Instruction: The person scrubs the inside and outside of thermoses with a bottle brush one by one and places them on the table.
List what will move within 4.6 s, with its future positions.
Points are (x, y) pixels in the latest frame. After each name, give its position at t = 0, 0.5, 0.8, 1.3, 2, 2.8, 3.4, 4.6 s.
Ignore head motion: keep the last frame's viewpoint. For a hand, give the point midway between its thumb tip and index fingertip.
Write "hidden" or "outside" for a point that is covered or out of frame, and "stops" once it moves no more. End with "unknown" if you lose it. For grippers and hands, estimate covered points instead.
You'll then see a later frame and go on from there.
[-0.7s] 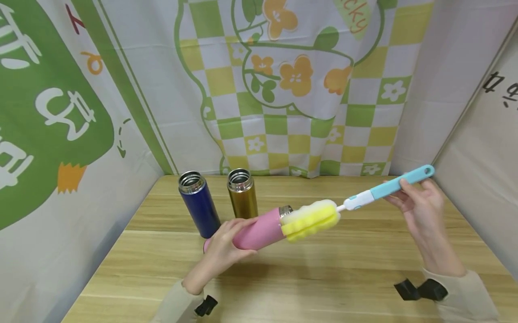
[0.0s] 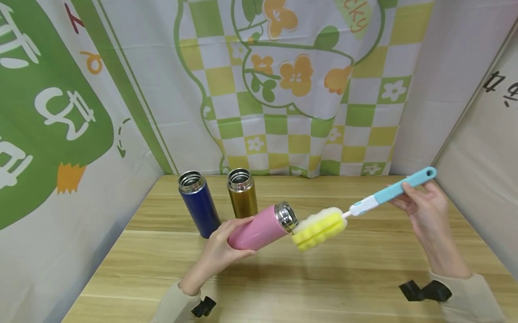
pink thermos: (258, 231) (265, 239) (259, 238) (258, 241) (268, 242) (272, 241) (273, 231) (267, 242)
yellow sponge bottle brush with blue handle: (363, 207) (367, 193) (376, 188) (370, 191) (343, 190) (332, 191) (320, 225) (353, 174)
left hand: (248, 234) (253, 240) (249, 234) (247, 228) (256, 223) (257, 221) (256, 212) (257, 224)
right hand: (394, 183) (401, 179) (412, 180) (407, 175) (378, 154) (361, 152) (336, 175) (392, 150)

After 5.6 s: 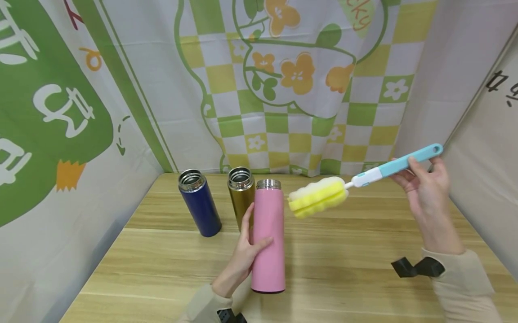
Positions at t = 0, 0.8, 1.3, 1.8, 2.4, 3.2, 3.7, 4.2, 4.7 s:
yellow sponge bottle brush with blue handle: (365, 179) (353, 171) (341, 193) (331, 226) (339, 197) (359, 172) (370, 177) (367, 180) (360, 172)
right hand: (403, 156) (392, 145) (373, 156) (347, 175) (367, 159) (402, 150) (410, 156) (406, 158) (397, 147)

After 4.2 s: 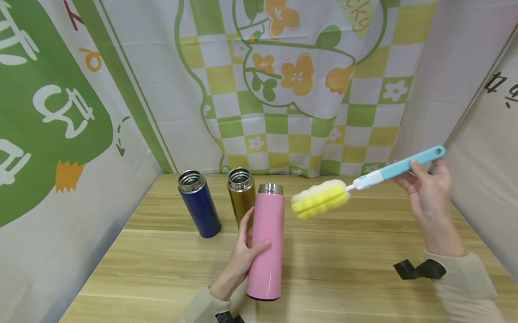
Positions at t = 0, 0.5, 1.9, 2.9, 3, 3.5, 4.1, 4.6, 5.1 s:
yellow sponge bottle brush with blue handle: (367, 181) (360, 173) (339, 220) (356, 181) (359, 179) (368, 181) (364, 183) (361, 176) (349, 191)
right hand: (405, 159) (397, 148) (360, 175) (395, 154) (399, 153) (407, 158) (401, 157) (399, 148) (380, 156)

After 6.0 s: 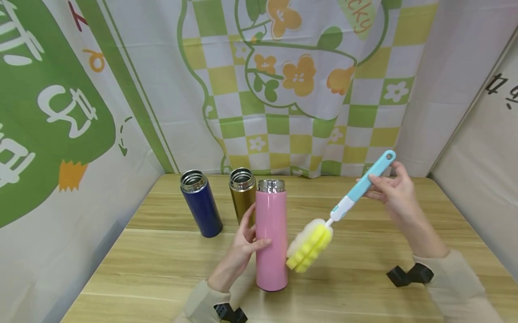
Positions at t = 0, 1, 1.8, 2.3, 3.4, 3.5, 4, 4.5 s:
pink thermos: (271, 236) (268, 235) (241, 212) (239, 208) (245, 208) (244, 207) (241, 210) (242, 213)
yellow sponge bottle brush with blue handle: (342, 209) (361, 181) (358, 210) (347, 218) (326, 228) (327, 229) (340, 225) (345, 219)
left hand: (257, 219) (251, 219) (222, 204) (220, 201) (226, 202) (225, 202) (222, 206) (224, 207)
right hand: (365, 169) (400, 161) (391, 182) (377, 186) (355, 200) (356, 201) (369, 199) (374, 198)

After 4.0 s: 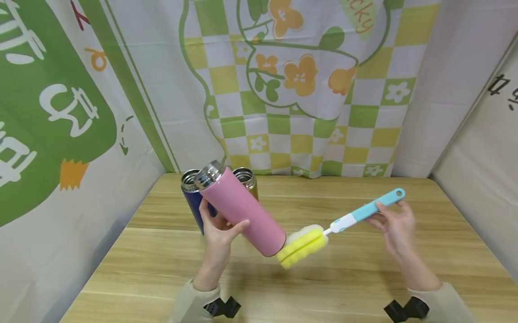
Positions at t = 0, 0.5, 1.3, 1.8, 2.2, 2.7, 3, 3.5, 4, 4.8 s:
pink thermos: (241, 210) (243, 212) (266, 203) (280, 200) (287, 200) stops
yellow sponge bottle brush with blue handle: (341, 225) (346, 219) (363, 229) (368, 235) (365, 240) (363, 244) (362, 245) (359, 246) (352, 246) (335, 249)
left hand: (222, 206) (225, 207) (254, 201) (268, 196) (276, 194) (278, 194) (279, 194) (280, 198) (278, 199) (262, 221)
right hand: (370, 200) (375, 198) (395, 211) (396, 215) (394, 219) (391, 222) (391, 223) (388, 223) (380, 222) (357, 222)

